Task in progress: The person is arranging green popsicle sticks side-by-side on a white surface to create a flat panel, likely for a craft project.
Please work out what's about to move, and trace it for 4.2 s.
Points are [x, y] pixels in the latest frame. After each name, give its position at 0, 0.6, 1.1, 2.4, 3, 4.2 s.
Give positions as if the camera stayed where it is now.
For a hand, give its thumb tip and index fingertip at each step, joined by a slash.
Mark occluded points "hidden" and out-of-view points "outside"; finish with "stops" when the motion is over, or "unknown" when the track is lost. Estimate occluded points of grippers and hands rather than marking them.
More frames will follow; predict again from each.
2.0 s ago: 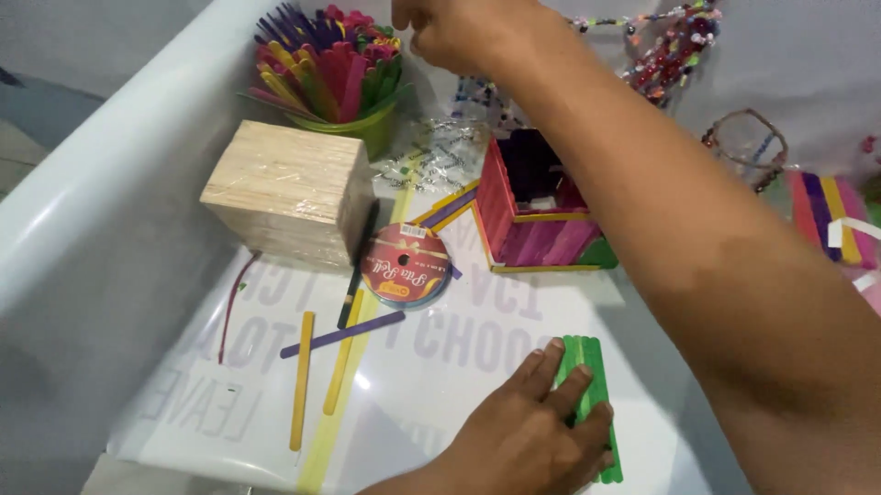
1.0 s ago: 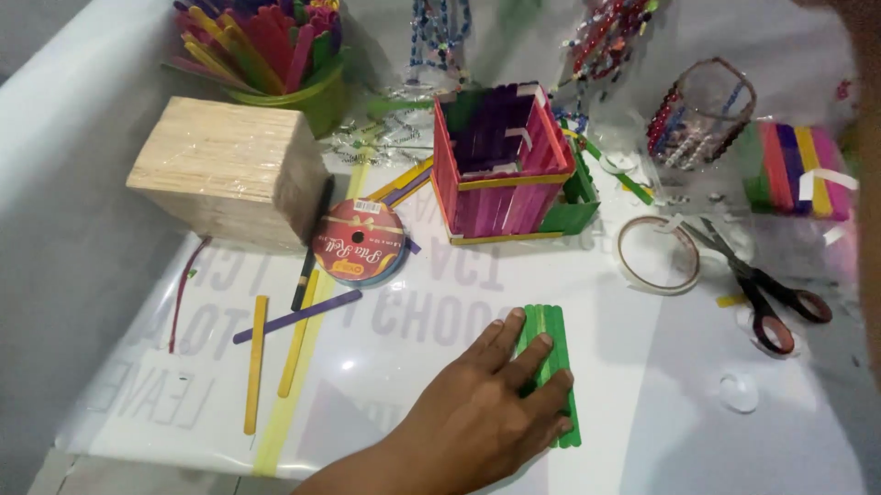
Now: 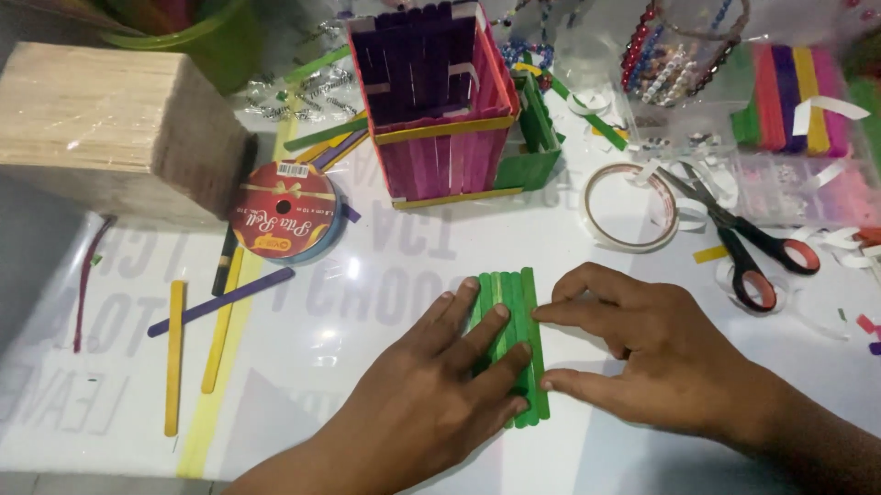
left hand: [524, 403]/[524, 349] [525, 401]/[526, 350] [523, 405]/[530, 352] [522, 402]/[538, 356] stops
right hand: [543, 380]/[534, 320] [545, 374]/[538, 326] [546, 372]/[535, 325] [542, 340]/[533, 345] [572, 319]/[564, 275] [617, 280]/[597, 250]

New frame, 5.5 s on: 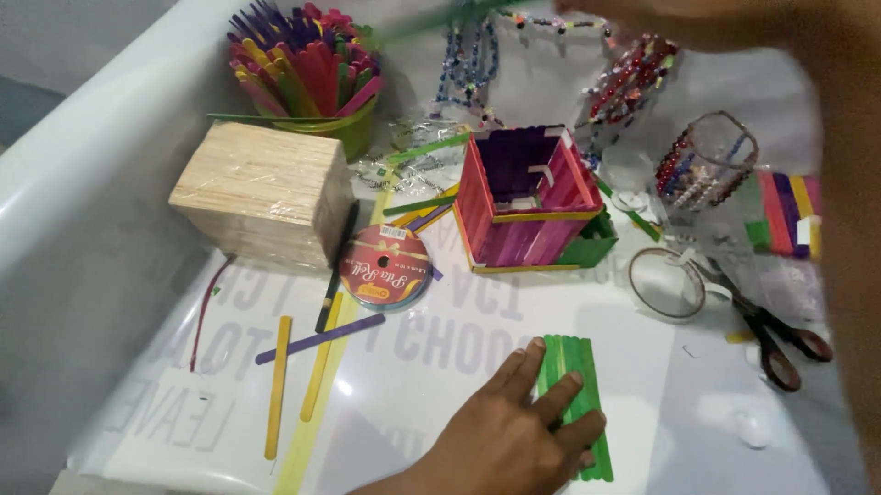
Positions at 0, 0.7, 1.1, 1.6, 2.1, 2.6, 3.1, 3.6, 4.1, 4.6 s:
green popsicle stick: hidden [610, 397] [606, 410] stops
left hand: [588, 458]/[591, 419] [576, 465]/[595, 425] [581, 463]/[598, 420] [582, 463]/[599, 420] stops

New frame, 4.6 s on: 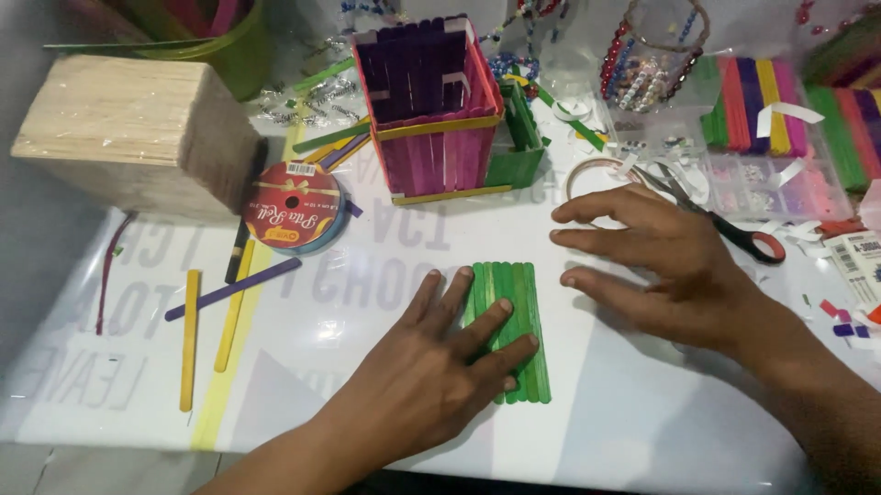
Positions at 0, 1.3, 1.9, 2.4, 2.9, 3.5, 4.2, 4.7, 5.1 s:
light green popsicle stick: [325, 74] hidden hidden [298, 33] [550, 290] [551, 320] [548, 328] stops
left hand: [502, 382]/[532, 343] [520, 385]/[533, 341] [522, 381]/[533, 343] [517, 381]/[533, 339] [510, 383]/[528, 342] [507, 383]/[530, 338] [523, 412]/[533, 339] [521, 398]/[538, 340] [523, 394]/[540, 346]
right hand: [568, 284]/[549, 241] [319, 91]/[303, 92] [343, 94]/[319, 91] [289, 15]/[262, 30] [548, 266]/[549, 250] [557, 334]/[545, 279] [547, 344]/[541, 279] stops

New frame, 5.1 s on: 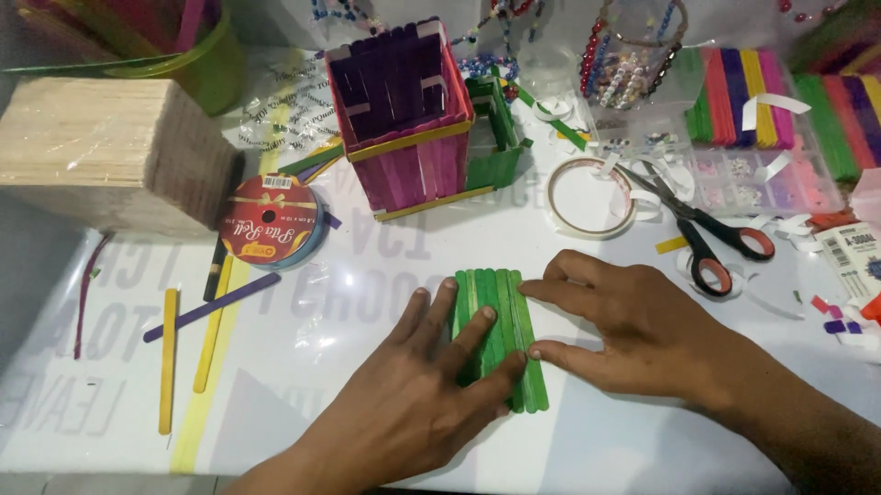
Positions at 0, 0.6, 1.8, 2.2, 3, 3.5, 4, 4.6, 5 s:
row of green popsicle sticks: [489, 341] [468, 313] [428, 274] [420, 276] [424, 278] [414, 277] stops
green popsicle stick: [509, 340] [489, 311] [448, 270] stops
green popsicle stick: [520, 340] [499, 310] [456, 268] stops
light green popsicle stick: [531, 340] [510, 312] [463, 267] [459, 264] stops
left hand: [509, 409]/[525, 358] [484, 374]/[499, 322] [453, 331]/[452, 275] [420, 309]/[407, 267] [412, 320]/[392, 265] [445, 367]/[447, 287] [446, 392]/[449, 291] [448, 392]/[448, 288] [411, 325]/[389, 265]
right hand: [540, 350]/[520, 287] [520, 326]/[501, 269] [476, 276]/[456, 236] [472, 273]/[454, 244] [461, 302]/[443, 259] [468, 278]/[447, 253] [471, 281]/[449, 258] [468, 281]/[448, 256] [461, 287]/[445, 255]

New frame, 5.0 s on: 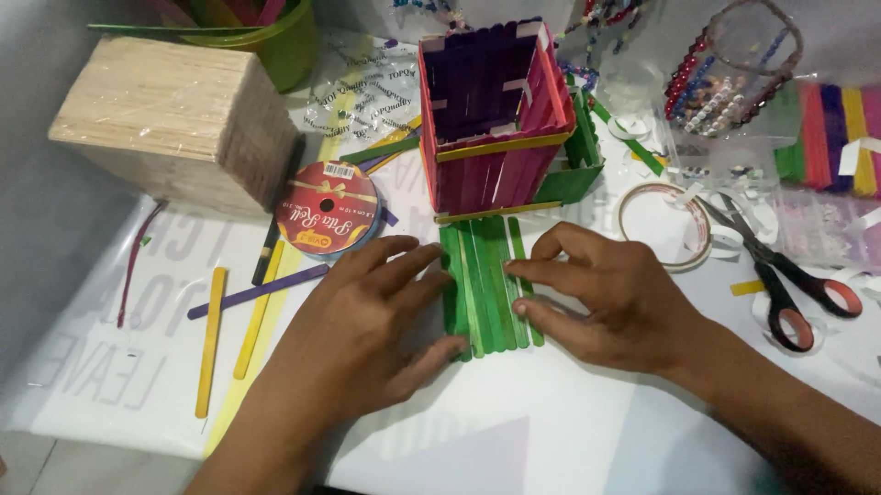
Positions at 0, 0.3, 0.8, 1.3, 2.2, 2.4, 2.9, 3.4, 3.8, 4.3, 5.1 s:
left hand: [467, 339]/[450, 272] [466, 344]/[453, 276] [466, 343]/[454, 277] [470, 342]/[453, 281] [466, 344]/[456, 285] [467, 344]/[455, 288] [470, 343]/[460, 286] [479, 344]/[464, 285] [483, 346]/[461, 286] [479, 344]/[462, 282] [495, 361]/[487, 292]
right hand: [518, 304]/[507, 268] [500, 328]/[488, 285] [492, 337]/[479, 291] [485, 349]/[473, 300] [483, 350]/[474, 298] [482, 356]/[475, 299] [497, 328]/[491, 288] [527, 303]/[521, 268] [535, 291]/[523, 264] stops

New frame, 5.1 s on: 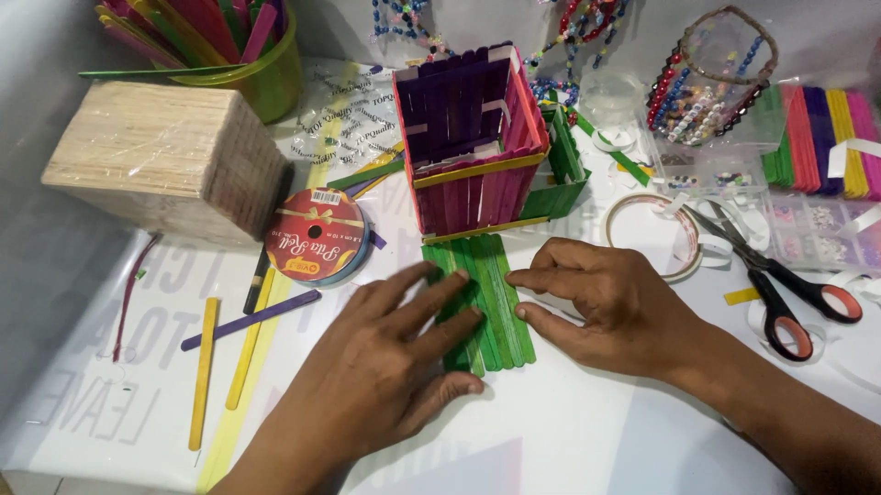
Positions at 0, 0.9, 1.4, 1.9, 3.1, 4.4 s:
left hand: [484, 383]/[474, 313] [477, 396]/[483, 336] [478, 397]/[478, 347] [480, 406]/[479, 345] [476, 381]/[477, 334] [473, 390]/[474, 325]
right hand: [519, 309]/[506, 282] [505, 331]/[484, 328] [507, 329]/[485, 325] [506, 324]/[487, 327] [512, 314]/[503, 300] [523, 293]/[512, 281]

